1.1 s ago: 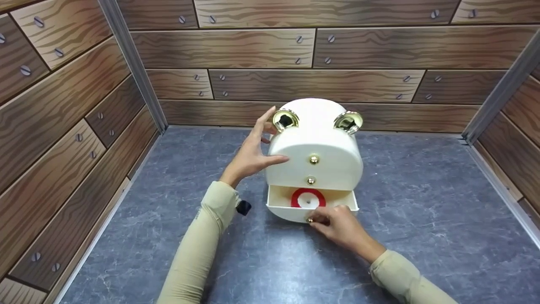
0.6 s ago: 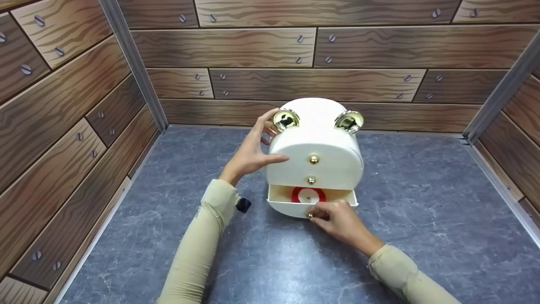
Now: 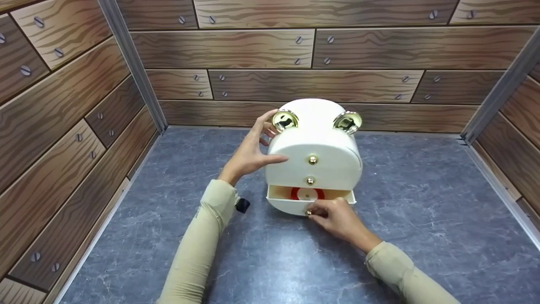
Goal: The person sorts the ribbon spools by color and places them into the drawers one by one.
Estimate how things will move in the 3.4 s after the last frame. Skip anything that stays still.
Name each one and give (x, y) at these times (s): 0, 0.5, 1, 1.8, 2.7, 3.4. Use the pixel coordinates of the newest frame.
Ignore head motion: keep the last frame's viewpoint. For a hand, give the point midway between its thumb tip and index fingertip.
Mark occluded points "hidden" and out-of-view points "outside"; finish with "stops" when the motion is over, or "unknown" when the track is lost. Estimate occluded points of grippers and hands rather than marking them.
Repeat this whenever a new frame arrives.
right hand: (315, 217) (315, 215) (313, 211) (313, 206) (313, 203) unknown

